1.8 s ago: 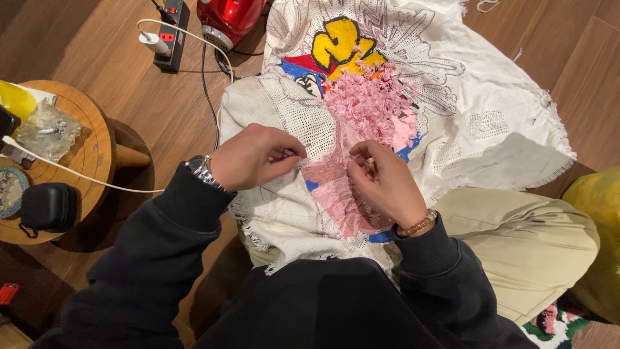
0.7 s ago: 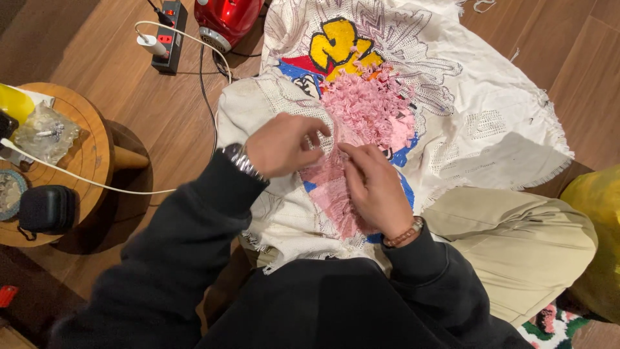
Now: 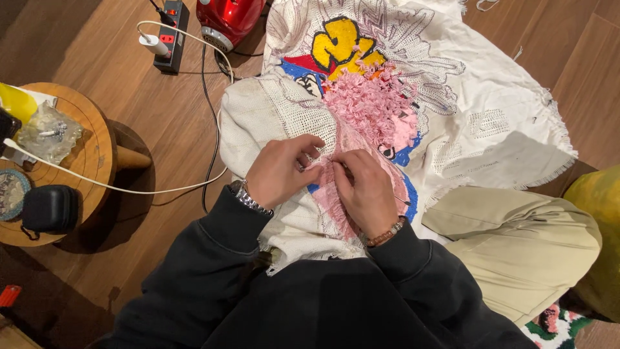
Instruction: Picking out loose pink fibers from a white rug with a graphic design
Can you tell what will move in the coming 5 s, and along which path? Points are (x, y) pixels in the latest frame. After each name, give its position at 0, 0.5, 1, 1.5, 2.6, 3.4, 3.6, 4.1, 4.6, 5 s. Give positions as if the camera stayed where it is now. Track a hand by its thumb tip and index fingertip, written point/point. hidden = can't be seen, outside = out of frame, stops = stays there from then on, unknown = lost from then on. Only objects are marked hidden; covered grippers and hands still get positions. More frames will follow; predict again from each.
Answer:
left hand: (317, 173)/(322, 146) (319, 160)/(319, 157) (319, 159)/(312, 160) (316, 162)/(312, 163) (321, 160)/(313, 158) (315, 159)/(314, 156) stops

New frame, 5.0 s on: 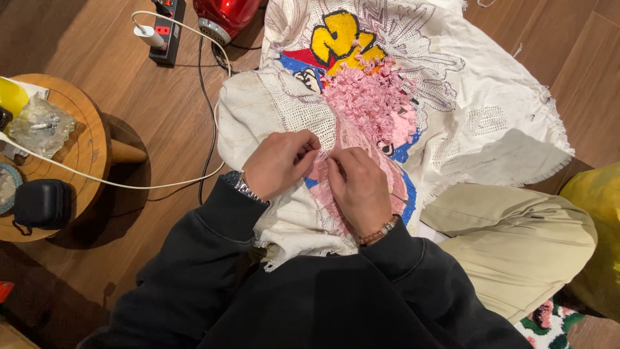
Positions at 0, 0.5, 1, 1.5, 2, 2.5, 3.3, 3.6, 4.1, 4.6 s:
left hand: (314, 156)/(315, 152) (313, 156)/(315, 152) (317, 154)/(316, 152) (317, 156)/(312, 153) (323, 152)/(322, 152) (316, 148)/(314, 144) (320, 144)/(316, 147) (318, 154)/(316, 149) (323, 164)/(314, 157) (322, 165)/(314, 155)
right hand: (331, 162)/(330, 159) (334, 151)/(333, 149) (335, 157)/(334, 152) (338, 157)/(335, 153) (344, 162)/(344, 158) (342, 163)/(340, 160) (341, 163)/(339, 160) (339, 159)/(337, 155) (345, 145)/(344, 144) (336, 160)/(337, 159)

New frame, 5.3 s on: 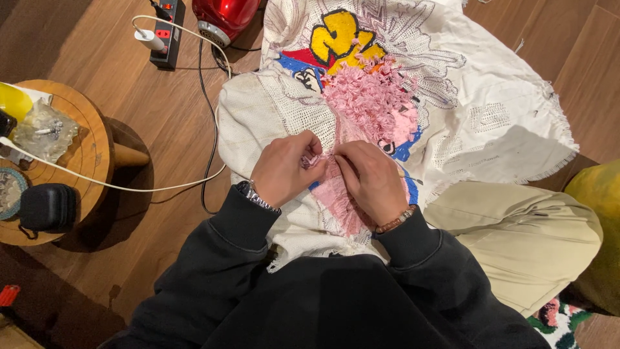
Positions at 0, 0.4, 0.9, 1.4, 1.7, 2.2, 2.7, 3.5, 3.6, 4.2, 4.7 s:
small bunch of pink yarn fibers: (309, 160) (309, 160) (308, 160) (308, 160) (309, 159) (309, 160) (309, 158) (310, 159) (310, 156) (313, 151) (309, 147)
left hand: (323, 165)/(316, 155) (324, 162)/(316, 155) (322, 166)/(316, 156) (323, 165)/(316, 155) (324, 165)/(316, 155) (322, 166)/(316, 156) (323, 166)/(316, 154) (326, 166)/(317, 154) (326, 161)/(321, 146) (324, 147)/(324, 147) (314, 150)/(311, 140)

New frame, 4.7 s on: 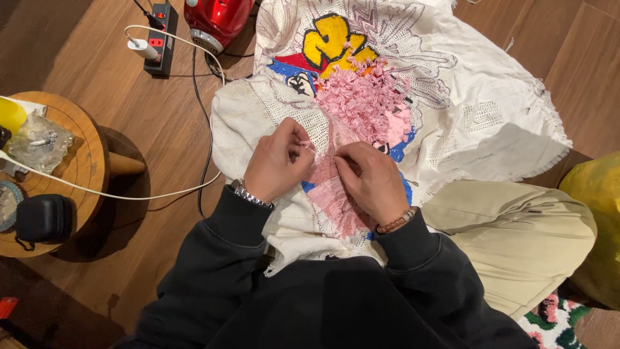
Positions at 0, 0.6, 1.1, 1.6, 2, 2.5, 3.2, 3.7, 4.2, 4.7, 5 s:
left hand: (306, 152)/(303, 142) (315, 155)/(320, 149) (318, 153)/(310, 155) (318, 152)/(313, 153) (320, 166)/(314, 150) (320, 169)/(315, 150) (320, 167)/(316, 149) (319, 167)/(316, 149) (320, 167)/(316, 149) (319, 166)/(315, 149) (320, 159)/(316, 147)
right hand: (337, 162)/(336, 157) (336, 153)/(336, 150) (338, 161)/(337, 159) (338, 160)/(336, 157) (334, 154)/(333, 152) (339, 152)/(338, 150) (335, 154)/(332, 152) (334, 155)/(334, 153) (333, 154)/(333, 151) (334, 148)/(335, 147) (339, 150)/(338, 145)

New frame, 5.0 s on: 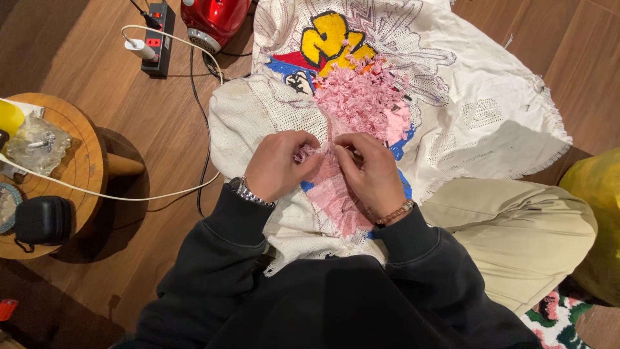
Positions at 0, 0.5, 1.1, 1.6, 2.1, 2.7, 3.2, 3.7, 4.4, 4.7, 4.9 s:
small bunch of pink yarn fibers: (305, 153) (301, 150) (300, 155) (290, 148) (354, 86) hidden hidden hidden hidden hidden hidden
left hand: (318, 158)/(314, 147) (313, 146)/(312, 148) (309, 157)/(313, 152) (307, 143)/(311, 142) (361, 86)/(369, 80) (324, 154)/(327, 132) (322, 168)/(313, 155) (321, 167)/(313, 156) (321, 167)/(313, 157) (321, 162)/(313, 157) (319, 159)/(313, 158)
right hand: (337, 149)/(335, 145) (328, 153)/(325, 148) (337, 151)/(339, 141) (332, 150)/(328, 139) (354, 155)/(347, 137) (340, 159)/(338, 155) (336, 157)/(334, 154) (336, 158)/(334, 155) (335, 154)/(334, 153) (340, 154)/(338, 152) (329, 157)/(328, 144)

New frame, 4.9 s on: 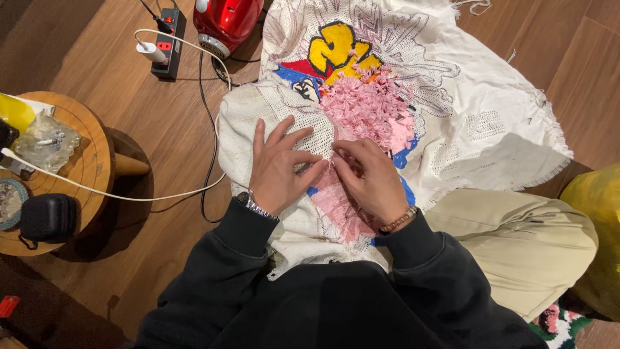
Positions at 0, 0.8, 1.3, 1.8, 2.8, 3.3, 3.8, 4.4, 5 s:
left hand: (325, 164)/(319, 162) (330, 190)/(319, 158) (322, 188)/(312, 148) (327, 187)/(311, 147) stops
right hand: (335, 162)/(335, 149) (363, 143)/(380, 106) (319, 185)/(320, 179) (319, 181)/(320, 179) (322, 178)/(322, 177) (321, 177)/(322, 178) (322, 174)/(323, 173) (321, 179)/(324, 176) (320, 180)/(321, 177)

